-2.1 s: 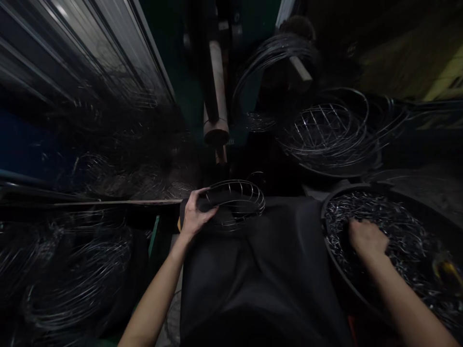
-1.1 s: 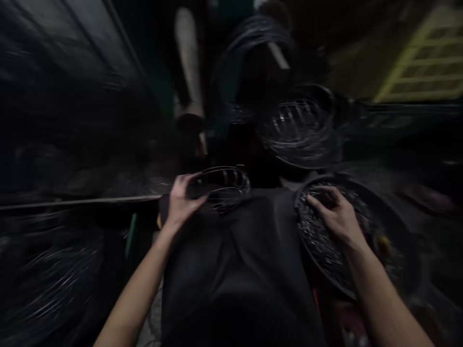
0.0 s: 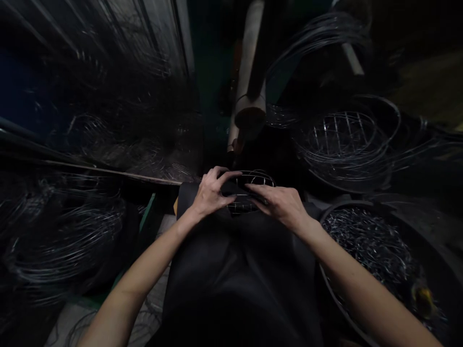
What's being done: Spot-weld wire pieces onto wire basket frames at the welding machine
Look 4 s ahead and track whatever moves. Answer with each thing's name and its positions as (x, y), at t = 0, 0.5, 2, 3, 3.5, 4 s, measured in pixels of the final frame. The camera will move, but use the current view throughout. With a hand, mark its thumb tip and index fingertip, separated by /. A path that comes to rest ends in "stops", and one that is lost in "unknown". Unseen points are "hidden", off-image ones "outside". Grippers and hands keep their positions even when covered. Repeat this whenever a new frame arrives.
round wire basket frame: (246, 192) (243, 189) (244, 168) (233, 185) (236, 188) (239, 191)
short wire piece: (244, 187) (240, 185) (240, 169) hidden hidden hidden
left hand: (232, 194)/(239, 174) (230, 193)/(233, 174) (229, 177)/(229, 158) (210, 188)/(200, 165) unknown
right hand: (249, 194)/(245, 183) (249, 192)/(239, 188) (250, 176)/(240, 174) unknown

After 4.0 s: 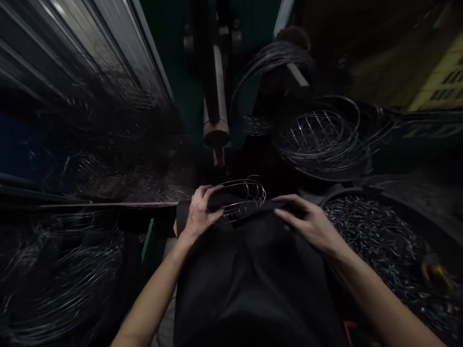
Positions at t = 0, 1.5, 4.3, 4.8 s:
round wire basket frame: (237, 200) (235, 188) (245, 201) (244, 200)
short wire piece: hidden hidden (274, 210) (254, 205)
left hand: (222, 206)/(221, 187) (219, 203)/(221, 182) (230, 205)/(231, 186) (229, 209)/(230, 187)

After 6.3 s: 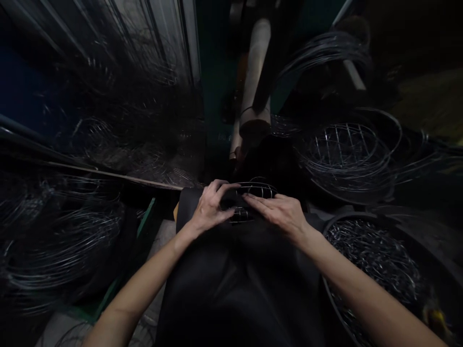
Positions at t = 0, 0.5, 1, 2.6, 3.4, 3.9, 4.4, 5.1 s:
round wire basket frame: (248, 201) (250, 195) (250, 185) (233, 204) (229, 204) (229, 198) (245, 195) (249, 201)
short wire piece: (242, 197) (242, 193) (246, 185) hidden hidden hidden hidden hidden
left hand: (234, 207)/(238, 186) (230, 203)/(235, 182) (233, 196)/(236, 176) (213, 203)/(208, 184) (203, 198)/(195, 182) (206, 198)/(198, 180) (227, 197)/(230, 180) (236, 204)/(241, 184)
right hand: (257, 204)/(245, 197) (254, 199)/(242, 196) (255, 195)/(246, 192) (329, 253)/(325, 254) (330, 252)/(323, 247) unknown

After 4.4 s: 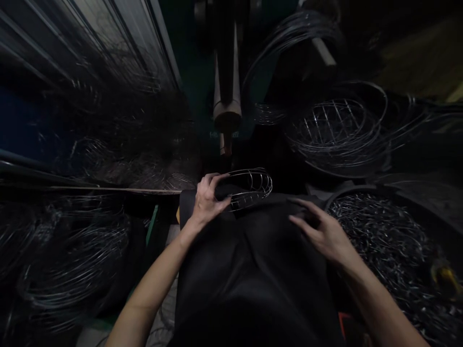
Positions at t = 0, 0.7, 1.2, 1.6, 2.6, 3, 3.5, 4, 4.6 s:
round wire basket frame: (243, 189) (248, 194) (248, 194) (246, 188) (242, 179) (243, 180) (245, 179) (245, 178) (244, 175)
short wire piece: hidden (243, 187) (241, 191) (238, 187) (257, 194) (249, 182) (244, 179) (243, 178) (242, 174)
left hand: (226, 194)/(226, 176) (236, 199)/(237, 179) (233, 199)/(234, 178) (229, 195)/(229, 176) (227, 189)/(226, 170) (231, 191)/(233, 175) (232, 192)/(230, 175) (231, 191)/(228, 174) (231, 187)/(228, 171)

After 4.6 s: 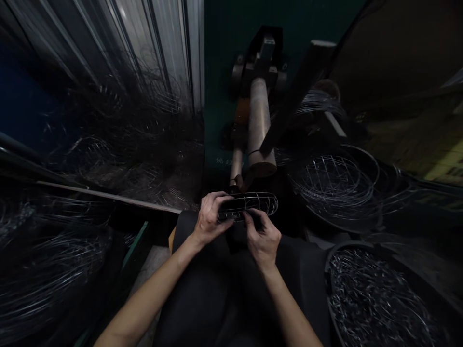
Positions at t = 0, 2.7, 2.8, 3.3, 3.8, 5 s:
round wire basket frame: (247, 206) (245, 223) (248, 224) (250, 223) (246, 206) (234, 198)
short wire piece: hidden (290, 240) (258, 228) (243, 219) (244, 206) hidden
left hand: (231, 216)/(232, 199) (228, 224)/(232, 201) (229, 224)/(239, 204) (228, 227)/(239, 205) (228, 219)/(234, 197) (211, 209)/(203, 184)
right hand: (247, 213)/(246, 211) (317, 272)/(317, 252) (270, 241)/(264, 228) (256, 225)/(244, 222) (253, 219)/(242, 215) unknown

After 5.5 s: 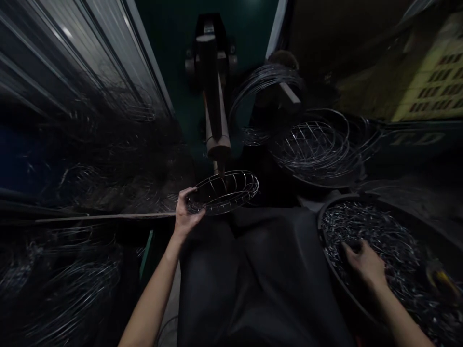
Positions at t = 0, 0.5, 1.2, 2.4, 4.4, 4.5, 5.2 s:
round wire basket frame: (224, 192) (232, 207) (240, 204) (237, 189) (242, 201) (242, 203) (240, 194)
short wire piece: hidden (311, 229) (235, 198) (234, 188) hidden hidden hidden
short wire piece: hidden hidden hidden hidden hidden (284, 208) (236, 193)
left hand: (204, 207)/(195, 191) (214, 213)/(207, 195) (225, 213)/(227, 192) (225, 203)/(223, 184) (223, 211)/(225, 186) (225, 211)/(229, 187) (224, 208)/(226, 184)
right hand: (331, 231)/(342, 244) (316, 240)/(314, 227) (238, 202)/(233, 195) (243, 200)/(234, 196) unknown

